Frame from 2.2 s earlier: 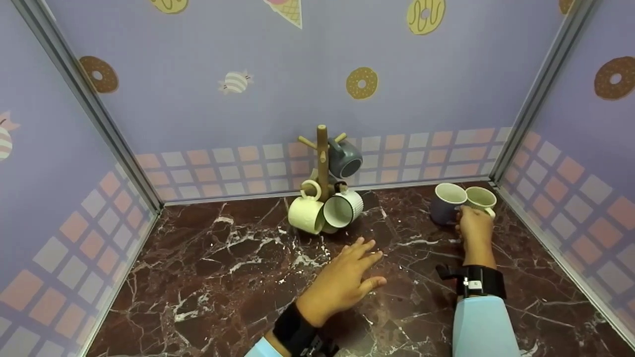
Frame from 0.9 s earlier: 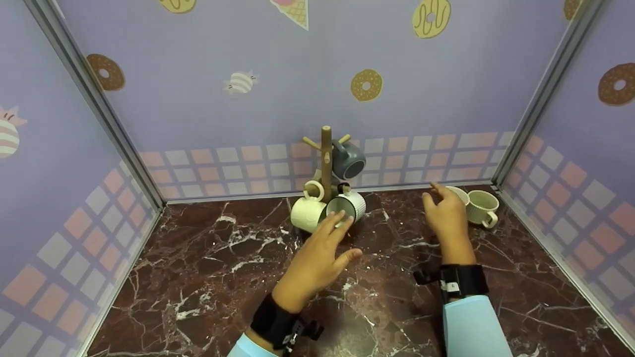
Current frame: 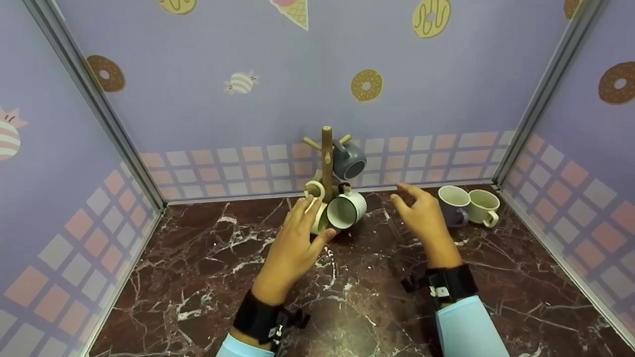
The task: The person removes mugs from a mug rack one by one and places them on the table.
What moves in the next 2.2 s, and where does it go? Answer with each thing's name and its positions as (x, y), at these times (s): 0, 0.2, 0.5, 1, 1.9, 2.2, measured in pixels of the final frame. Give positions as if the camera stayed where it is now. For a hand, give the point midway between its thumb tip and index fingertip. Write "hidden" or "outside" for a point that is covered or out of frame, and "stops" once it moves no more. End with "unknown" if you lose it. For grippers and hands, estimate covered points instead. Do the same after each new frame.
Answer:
left hand: (325, 209) (324, 209) (312, 205) (303, 201) (300, 198) (297, 197)
right hand: (392, 186) (390, 187) (384, 186) (377, 188) (358, 175) (351, 150)

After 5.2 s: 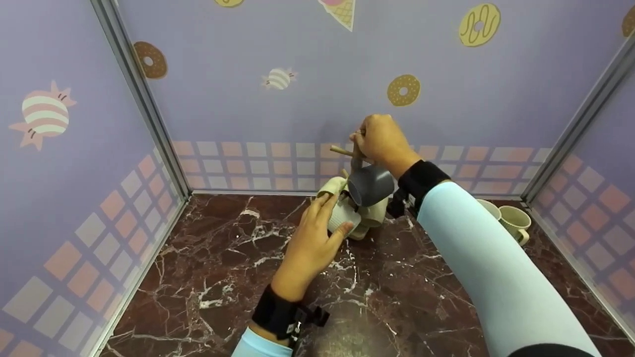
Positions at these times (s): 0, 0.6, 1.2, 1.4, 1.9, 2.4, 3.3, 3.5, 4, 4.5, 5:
wooden mug rack: (356, 164) (358, 161) (358, 159) (359, 159) (407, 161) stops
dark gray mug: (370, 184) (362, 185) (349, 183) (355, 183) (352, 184) (358, 184) (357, 178) (357, 178) (364, 194) (370, 206) (369, 214)
beige mug: (373, 211) (372, 212) (369, 210) (373, 210) (418, 211) stops
left hand: (341, 203) (343, 205) (343, 207) (343, 207) (333, 204) (329, 179) (343, 180) (342, 182) (343, 195) (342, 200) (335, 200)
right hand: (351, 137) (348, 134) (349, 133) (351, 132) (366, 153) (362, 172) (360, 173) (360, 173) (366, 187) (373, 200) (374, 210)

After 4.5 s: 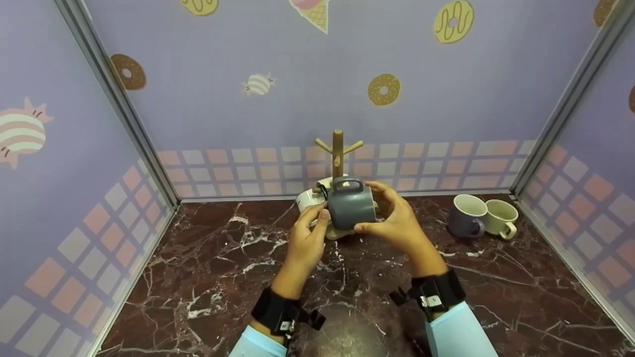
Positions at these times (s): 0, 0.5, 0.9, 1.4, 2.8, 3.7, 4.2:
dark gray mug: (351, 207) (350, 216) (351, 227) (350, 235) (349, 233) (321, 205) (327, 210)
left hand: (325, 202) (318, 203) (326, 211) (333, 214) (344, 230) (319, 206) (325, 209)
right hand: (356, 201) (356, 211) (356, 222) (355, 227) (365, 202) (354, 208) (352, 219)

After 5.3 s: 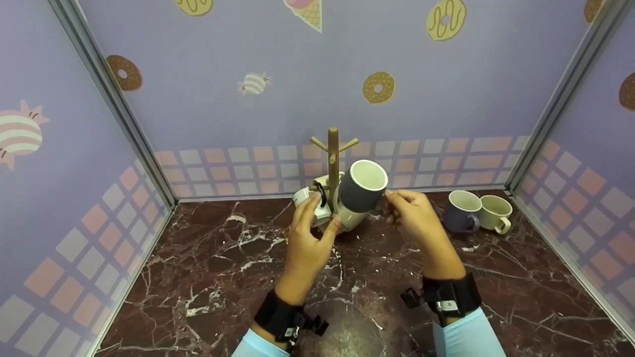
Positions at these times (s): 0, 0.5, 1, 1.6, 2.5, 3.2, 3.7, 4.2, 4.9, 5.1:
dark gray mug: (362, 186) (399, 182) (414, 195) (418, 207) (418, 211) (419, 211) (414, 213) stops
left hand: (327, 201) (356, 220) (369, 235) (378, 247) (382, 251) unknown
right hand: (383, 197) (411, 193) (423, 202) (424, 213) (428, 217) (430, 218) (432, 216) (439, 206) (424, 195) (418, 195)

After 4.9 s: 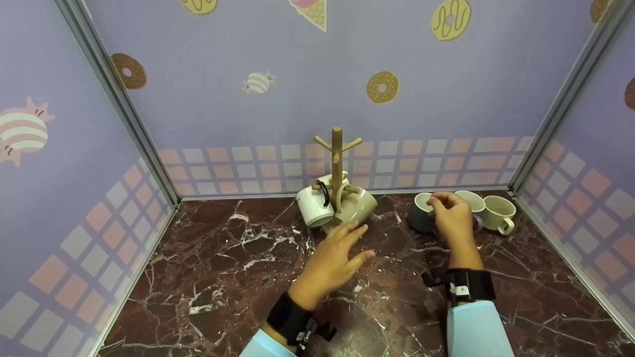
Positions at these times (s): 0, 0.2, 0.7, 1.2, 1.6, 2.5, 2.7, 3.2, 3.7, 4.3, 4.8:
beige mug: (357, 207) (357, 207) (357, 207) (357, 207) (357, 207) (357, 207) (357, 207) (354, 210) (353, 211) (343, 218) (338, 219)
left hand: (367, 235) (357, 225) (331, 210) (314, 201) (307, 197) (314, 197) (316, 198) (320, 199) stops
right hand: (427, 195) (421, 195) (417, 186) (396, 183) (375, 170) (338, 130) (332, 128) (328, 129) (327, 130) stops

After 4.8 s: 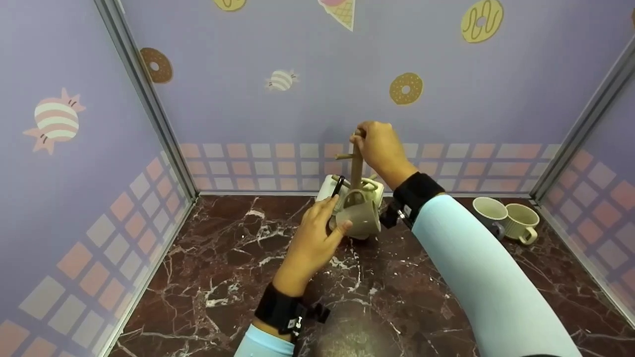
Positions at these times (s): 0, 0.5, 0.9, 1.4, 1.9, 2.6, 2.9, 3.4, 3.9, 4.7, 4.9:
beige mug: (357, 220) (358, 220) (358, 220) (358, 220) (358, 220) (357, 219) (357, 219) (359, 219) (365, 219) (372, 227) (370, 231)
left hand: (340, 203) (339, 204) (339, 207) (338, 212) (342, 219) (340, 223) (341, 222) (342, 222) (347, 223) (331, 215) (331, 213)
right hand: (350, 135) (371, 133) (386, 154) (378, 187) (370, 203) (367, 210) (365, 210) (366, 210) (373, 208) (375, 211) (368, 216)

